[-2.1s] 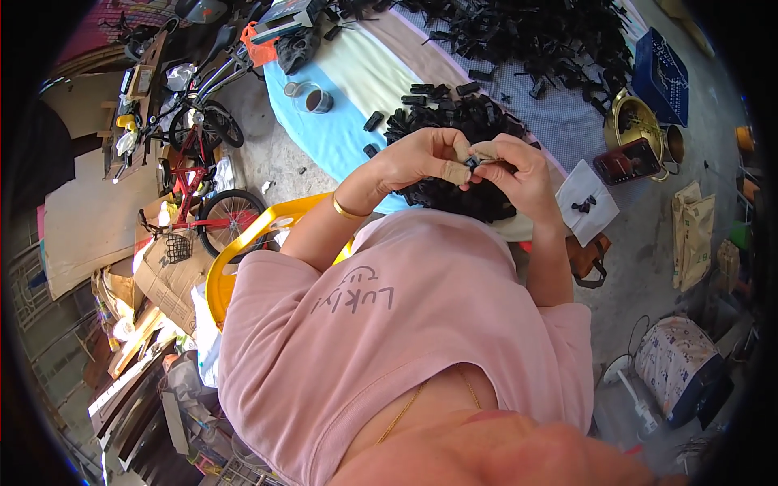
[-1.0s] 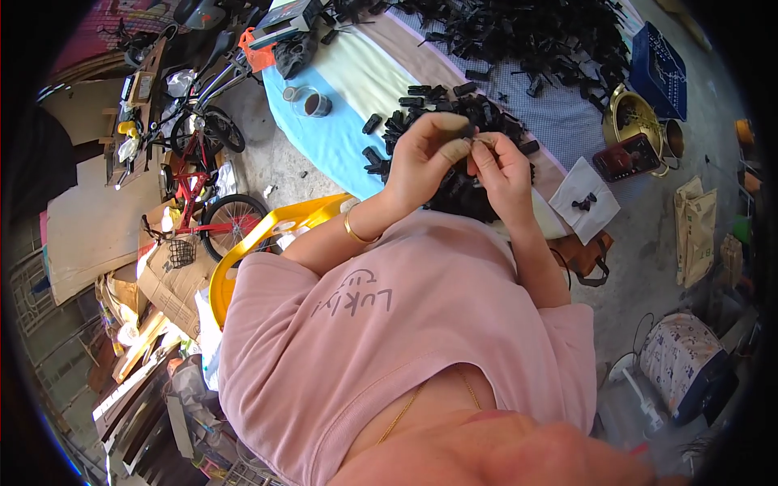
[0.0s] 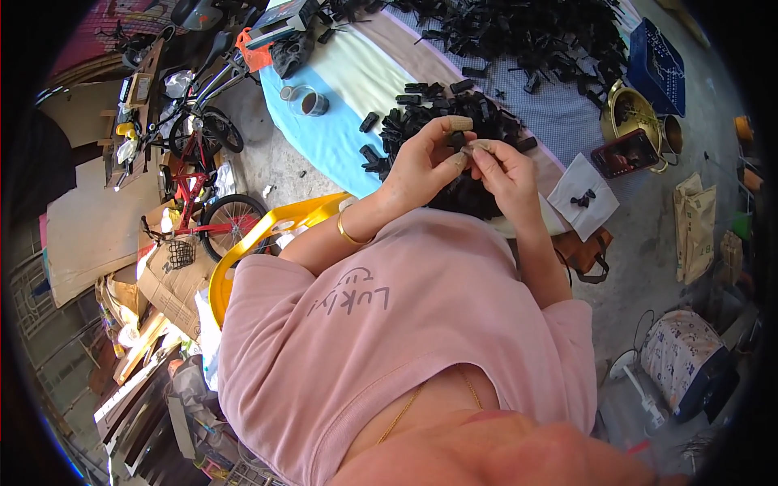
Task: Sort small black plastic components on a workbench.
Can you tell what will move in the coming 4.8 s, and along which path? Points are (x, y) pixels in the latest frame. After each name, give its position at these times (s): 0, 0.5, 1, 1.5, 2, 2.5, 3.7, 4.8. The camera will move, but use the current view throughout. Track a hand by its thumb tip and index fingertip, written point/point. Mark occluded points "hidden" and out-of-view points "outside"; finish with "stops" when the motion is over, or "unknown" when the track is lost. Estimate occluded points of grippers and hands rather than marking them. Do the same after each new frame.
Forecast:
small black plastic component: hidden hidden hidden hidden (463, 137) (459, 127) (448, 128) (455, 145)
left hand: (462, 158)/(467, 127) (463, 162)/(468, 131) (460, 154)/(462, 138) (462, 163)/(470, 127) (466, 153)/(484, 105) (468, 146)/(458, 108) (440, 111)/(459, 104) (469, 156)/(463, 138)
right hand: (476, 152)/(468, 144) (477, 155)/(469, 151) (468, 149)/(460, 150) (542, 87)/(547, 81) (464, 138)/(464, 145) (486, 138)/(473, 139) (476, 163)/(482, 155) (474, 151)/(463, 154)

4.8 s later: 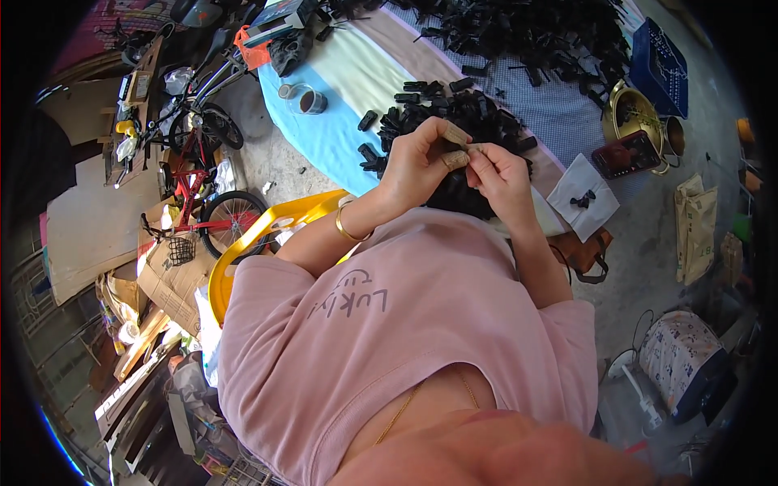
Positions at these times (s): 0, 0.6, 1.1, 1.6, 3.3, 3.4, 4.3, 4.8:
small metal trimming tool: (469, 147) hidden hidden hidden (473, 153) (477, 146) (505, 103) (514, 87)
small black plastic component: hidden (532, 75) (473, 128) (459, 150) (459, 155) (461, 151) hidden hidden
small black plastic component: hidden hidden (519, 82) (519, 82) (519, 82) (519, 82) (519, 82) (502, 76)
left hand: (466, 158)/(460, 138) (460, 164)/(468, 136) (448, 117)/(464, 122) (457, 157)/(471, 138) (465, 170)/(474, 143) (467, 169)/(470, 139) (444, 140)/(449, 119) (453, 144)/(450, 97)
right hand: (471, 152)/(460, 155) (525, 81)/(537, 79) (490, 140)/(482, 120) (485, 160)/(482, 138) (468, 158)/(475, 150) (476, 153)/(476, 150) (482, 106)/(486, 103) (502, 91)/(509, 87)

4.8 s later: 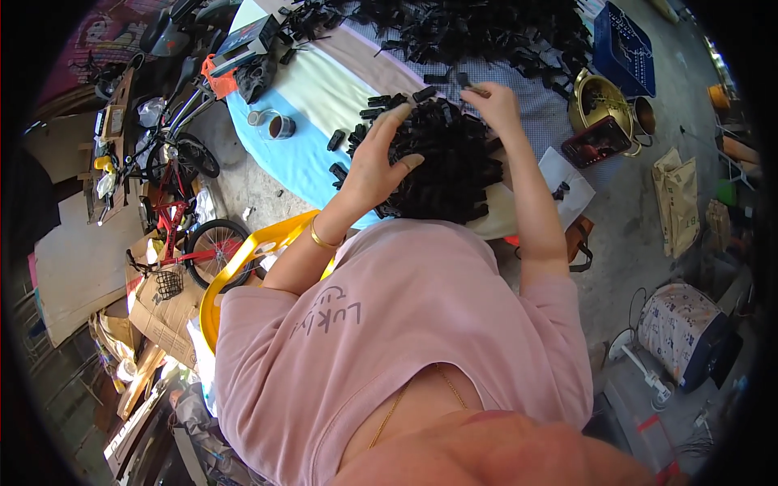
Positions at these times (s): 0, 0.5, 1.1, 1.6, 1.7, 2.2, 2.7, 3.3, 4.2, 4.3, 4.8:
small metal trimming tool: (477, 90) (441, 143) (447, 147) (441, 153) (441, 153) hidden hidden (446, 196) (442, 86) (442, 78) (460, 69)
small black plastic component: (463, 80) (428, 139) (423, 138) (428, 147) (427, 148) (415, 158) (405, 146) (422, 157) hidden hidden hidden
small black plastic component: (435, 79) (435, 79) (435, 79) (435, 79) (435, 79) (435, 79) (435, 79) (435, 79) (435, 79) (431, 78) (425, 99)
left hand: (418, 155)/(410, 109) (433, 174)/(432, 116) (427, 157)/(423, 133) (432, 162)/(427, 140) (432, 164)/(427, 141) (430, 159)/(424, 145) (393, 133)/(406, 117) (433, 174)/(434, 145) (408, 157)/(400, 121) (408, 160)/(404, 123) (410, 151)/(396, 110)
right hand: (465, 95)/(472, 90) (428, 147)/(428, 146) (458, 147)/(450, 143) (444, 155)/(439, 155) (444, 157)/(438, 158) (439, 157)/(429, 162) (438, 171)/(443, 162) (448, 159)/(436, 159) (431, 113)/(428, 116) (435, 81)/(437, 71) (455, 78)/(464, 75)

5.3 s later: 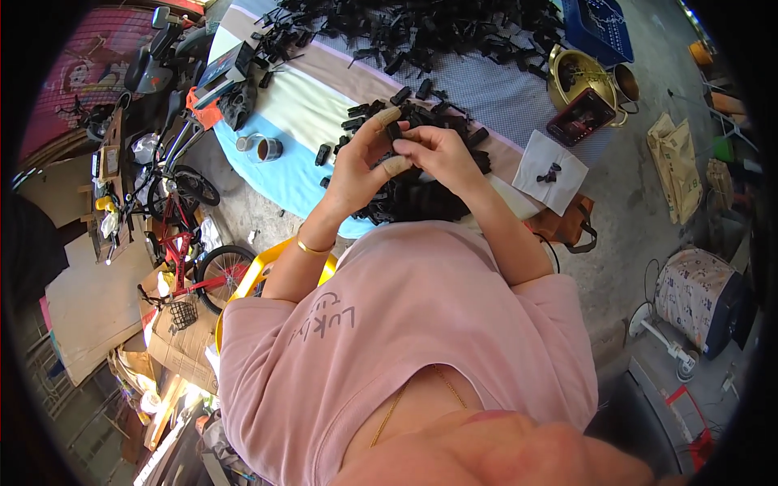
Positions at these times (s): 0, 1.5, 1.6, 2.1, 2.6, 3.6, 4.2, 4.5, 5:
small metal trimming tool: hidden hidden hidden hidden (416, 155) (436, 86) (436, 67) hidden hidden
small black plastic component: (394, 132) hidden (428, 154) (416, 186) (393, 156) hidden hidden hidden hidden
small black plastic component: (424, 89) (424, 89) (424, 89) (424, 89) (424, 89) (422, 91) (408, 122) (398, 145) (401, 165)
left hand: (406, 160)/(394, 112) (421, 179)/(429, 133) (419, 186)/(417, 132) (418, 189)/(422, 178) (412, 167)/(402, 153) (400, 160)/(390, 126) (389, 145)/(378, 122) (389, 138)/(410, 129) (404, 164)/(415, 142)
right hand: (398, 143)/(395, 144) (422, 162)/(429, 152) (434, 166)/(442, 156) (433, 180)/(425, 167) (424, 157)/(420, 156) (431, 95)/(431, 82) (435, 74)/(433, 63) (416, 149)/(404, 134) (415, 171)/(407, 155)

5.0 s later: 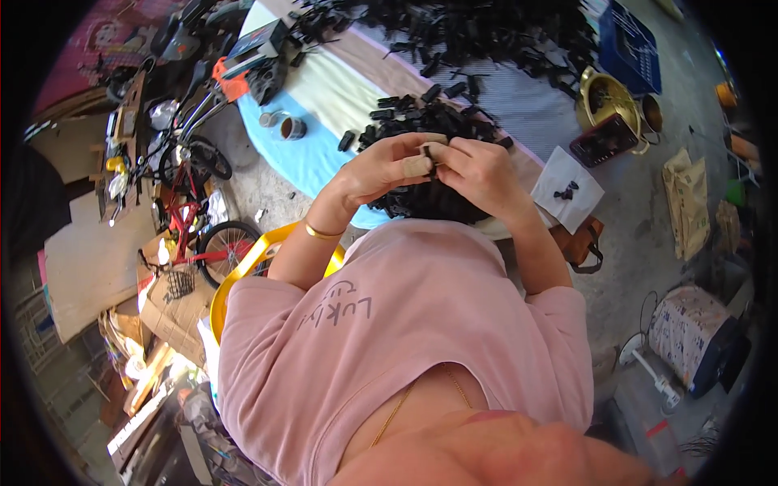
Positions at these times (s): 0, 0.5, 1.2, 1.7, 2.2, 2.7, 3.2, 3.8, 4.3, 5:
small metal trimming tool: hidden hidden (430, 154) (438, 162) (446, 172) (455, 181) (439, 157) (475, 87) (462, 102) (433, 138)
small black plastic component: (429, 160) (411, 139) (417, 150) (418, 149) (448, 194) (436, 172) (423, 155) hidden hidden hidden
small black plastic component: (455, 90) (455, 90) (455, 90) (455, 90) (455, 90) (455, 90) (455, 90) (456, 89) (434, 116) (420, 134)
left hand: (431, 160)/(442, 141) (422, 148)/(426, 124) (426, 162)/(426, 136) (426, 165)/(416, 125) (416, 209)/(435, 138) (435, 183)/(429, 173) (436, 165)/(433, 144) (425, 163)/(419, 138) (407, 122)/(421, 116) (434, 151)/(431, 123)
right hand: (441, 168)/(435, 152) (445, 155)/(439, 143) (437, 155)/(435, 158) (436, 155)/(433, 155) (456, 178)/(457, 171) (451, 157)/(445, 147) (445, 158)/(443, 159) (464, 87)/(471, 86) (457, 124)/(447, 108) (442, 142)/(433, 139)

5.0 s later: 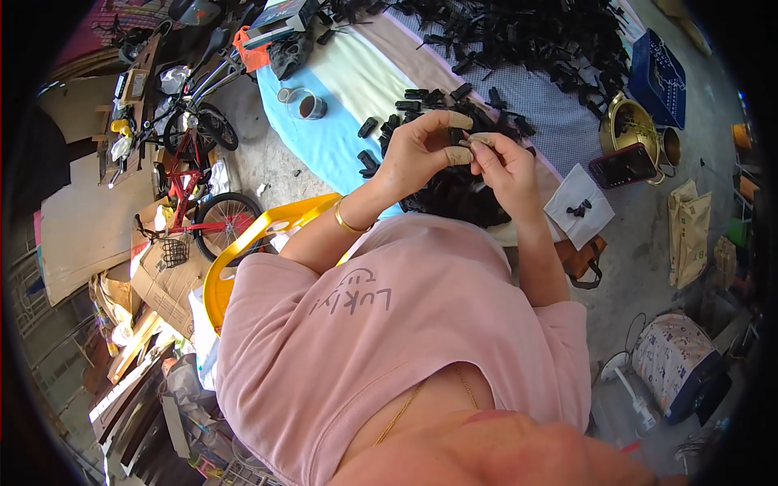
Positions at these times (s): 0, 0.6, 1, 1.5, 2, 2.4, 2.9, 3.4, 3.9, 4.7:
small metal trimming tool: (467, 141) (473, 156) (476, 165) (481, 178) (479, 158) (476, 159) hidden hidden hidden (468, 139)
small black plastic component: (456, 136) (457, 143) (481, 181) (471, 154) (463, 158) (464, 156) (453, 154) (432, 136) hidden hidden
small black plastic component: hidden hidden hidden hidden hidden hidden hidden (464, 66) (479, 69) (455, 130)
left hand: (466, 155)/(467, 126) (463, 162)/(458, 123) (451, 206)/(476, 140) (463, 162)/(456, 154) (467, 167)/(471, 139) (469, 168)/(471, 140) (457, 157)/(460, 141) (424, 126)/(442, 119) (453, 165)/(453, 125) (464, 150)/(464, 117)
right hand: (476, 147)/(467, 142) (474, 148)/(473, 143) (484, 170)/(484, 159) (485, 158)/(479, 148) (487, 161)/(480, 157) (486, 161)/(480, 159) (467, 153)/(460, 158) (481, 70)/(471, 52) (480, 79)/(487, 78) (475, 141)/(467, 140)

